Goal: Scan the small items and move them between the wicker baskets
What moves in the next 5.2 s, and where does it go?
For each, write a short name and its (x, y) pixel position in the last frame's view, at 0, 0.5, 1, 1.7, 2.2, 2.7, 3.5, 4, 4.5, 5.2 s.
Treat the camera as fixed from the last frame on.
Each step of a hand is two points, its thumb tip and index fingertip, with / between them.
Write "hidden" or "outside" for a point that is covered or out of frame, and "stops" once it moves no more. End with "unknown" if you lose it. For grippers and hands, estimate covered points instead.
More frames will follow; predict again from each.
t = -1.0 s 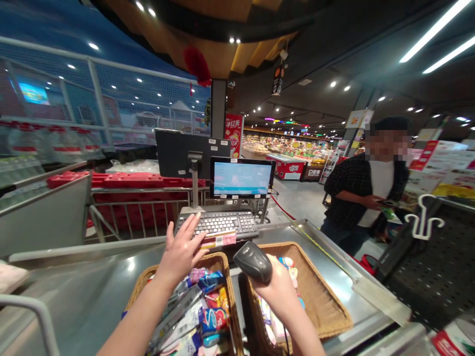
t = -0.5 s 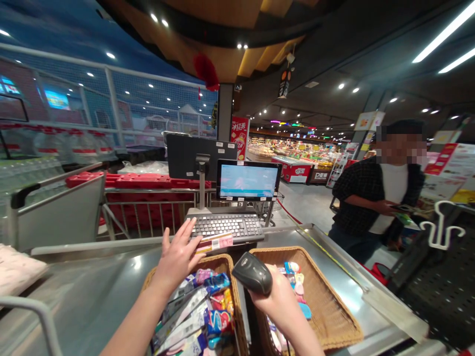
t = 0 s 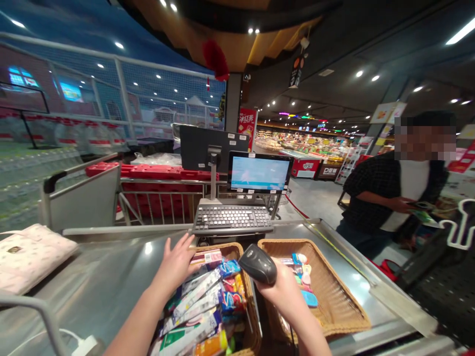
black handheld barcode scanner: (258, 265) (245, 270) (319, 269) (368, 266) (358, 258) (348, 250) (345, 250) (350, 251) (351, 252) (349, 249)
white and orange chocolate egg: hidden hidden hidden hidden hidden hidden hidden (317, 300) (314, 282) (311, 257)
left hand: (197, 262)/(196, 258) (189, 264)/(191, 253) (253, 253)/(254, 244) (308, 262)/(308, 256) (305, 258)/(304, 260) (296, 260)/(295, 261) (290, 290)/(290, 281) (310, 299)/(309, 288) unknown
right hand: (262, 280)/(257, 271) (251, 289)/(246, 280) (318, 283)/(317, 275) (365, 275)/(362, 268) (358, 265)/(354, 260) (348, 256)/(344, 254) (346, 257)/(341, 252) (350, 258)/(345, 254) (350, 260)/(346, 255) (347, 257)/(344, 252)

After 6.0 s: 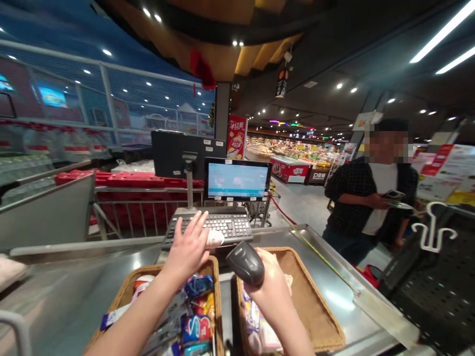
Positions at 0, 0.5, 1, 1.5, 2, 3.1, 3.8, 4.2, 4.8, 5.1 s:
black handheld barcode scanner: (246, 263) (204, 276) (190, 288) (192, 286) (212, 284) (337, 285) (342, 280) (342, 284) stops
white and orange chocolate egg: (214, 237) (181, 244) (174, 251) (175, 261) (175, 300) (201, 303) stops
blue plastic candy case: (287, 314) (287, 314) (287, 314) (287, 314) (287, 314) (287, 314) (287, 314) (287, 314) (287, 314) (292, 325)
left hand: (208, 247)/(211, 235) (170, 255)/(176, 241) (162, 260)/(168, 248) (164, 270)/(168, 258) (163, 315)/(168, 297) (285, 309)/(286, 306) (287, 308)/(288, 309) (288, 314)/(293, 303) (289, 324)/(292, 306) (289, 325)/(290, 307)
right hand: (251, 279)/(243, 260) (209, 295)/(201, 276) (194, 310)/(184, 288) (195, 306)/(188, 282) (216, 303)/(211, 290) (336, 298)/(332, 291) (343, 294)/(338, 285) stops

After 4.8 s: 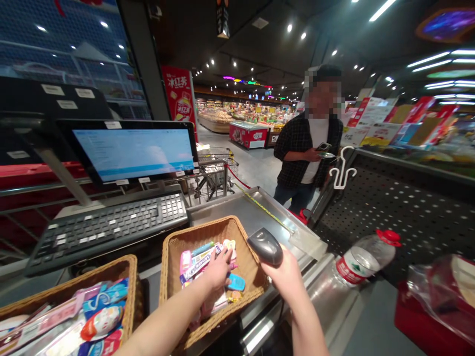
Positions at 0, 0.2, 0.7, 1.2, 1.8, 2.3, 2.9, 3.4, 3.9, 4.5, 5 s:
black handheld barcode scanner: (266, 247) (264, 248) (265, 248) (262, 249) (258, 245) (195, 250) (107, 300) (75, 328) (149, 285) (218, 245) (236, 232)
blue plastic candy case: (235, 283) (235, 285) (236, 264) (226, 277) (223, 241) (162, 232) (76, 263) (36, 308) outside hidden hidden
left hand: (230, 287)/(234, 269) (229, 288)/(233, 271) (231, 264)/(233, 261) (226, 276)/(226, 268) (216, 242)/(218, 240) (144, 236)/(151, 232) (39, 276)/(58, 265) outside/(14, 317) outside (153, 283)/(156, 264) (205, 265)/(212, 260)
right hand: (264, 259)/(260, 251) (263, 259)/(259, 251) (263, 259)/(261, 252) (261, 260)/(258, 251) (255, 257)/(253, 245) (200, 265)/(194, 243) (117, 319)/(98, 300) (83, 351)/(70, 326) unknown

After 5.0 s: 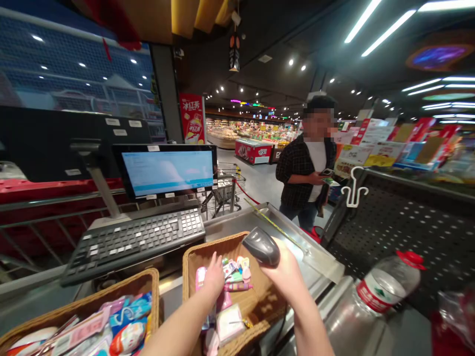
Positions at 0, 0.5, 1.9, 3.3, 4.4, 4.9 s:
black handheld barcode scanner: (261, 246) (265, 240) (271, 247) (264, 245) (189, 250) (137, 277)
white and purple candy stick pack: hidden hidden (216, 276) (224, 270) (173, 222) (154, 232)
left hand: (222, 281)/(228, 276) (225, 280)/(226, 277) (249, 278)/(251, 273) (222, 275)/(221, 270) (129, 238)/(131, 231) (78, 261)/(84, 250)
right hand: (262, 260)/(261, 243) (265, 252)/(263, 236) (269, 259)/(267, 248) (264, 257)/(261, 241) (187, 262)/(188, 244) (137, 293)/(137, 271)

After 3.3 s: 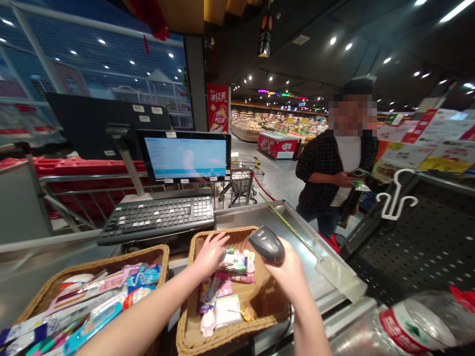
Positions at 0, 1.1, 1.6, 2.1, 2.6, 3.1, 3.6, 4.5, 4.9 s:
black handheld barcode scanner: (266, 244) (187, 235) (141, 251) (116, 265) (101, 280) (183, 262) (264, 260) (276, 240) (278, 241)
white and purple candy stick pack: (230, 259) (158, 210) (122, 219) (106, 235) (77, 317) (64, 340) stops
left hand: (224, 264)/(224, 259) (140, 215)/(143, 209) (101, 227)/(106, 219) (80, 245)/(86, 238) (53, 337)/(64, 318) (106, 304)/(120, 282) (221, 283)/(225, 269) (232, 285)/(237, 286) (231, 267)/(232, 273)
right hand: (265, 257)/(264, 239) (184, 247)/(188, 230) (138, 265)/(141, 246) (111, 285)/(115, 266) (96, 300)/(100, 288) (173, 279)/(183, 274) (254, 271)/(259, 261) (270, 250)/(272, 239) (271, 251)/(274, 240)

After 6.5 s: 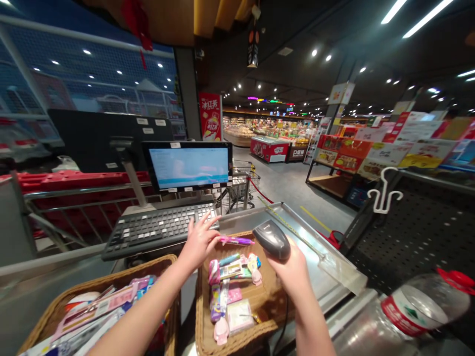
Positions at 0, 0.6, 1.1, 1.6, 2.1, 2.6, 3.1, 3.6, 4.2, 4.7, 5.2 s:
black handheld barcode scanner: (272, 240) (200, 250) (156, 269) (139, 282) (134, 292) (133, 299) (250, 289) (295, 278) (296, 265) (291, 262) (268, 259)
pink and purple candy tube: (235, 240) (176, 227) (147, 237) (134, 246) (122, 283) (114, 287) stops
small pale candy packet: hidden hidden hidden hidden hidden hidden (251, 262) (251, 262) (252, 263) (251, 260) (237, 249)
left hand: (219, 237)/(220, 241) (142, 231)/(149, 236) (100, 245)/(110, 251) (76, 258)/(88, 263) (66, 295)/(75, 303) (63, 312)/(78, 304) (184, 278)/(190, 270) (247, 269)/(256, 263) (250, 264)/(259, 261) (250, 261)/(255, 260) (229, 252)/(227, 246)
right hand: (267, 251)/(268, 237) (203, 265)/(199, 245) (161, 285)/(155, 265) (140, 303)/(138, 279) (134, 313)/(133, 306) (131, 323)/(129, 308) (245, 307)/(247, 289) (290, 288)/(290, 269) (294, 275)/(294, 257) (289, 271)/(288, 255) (267, 269)/(265, 253)

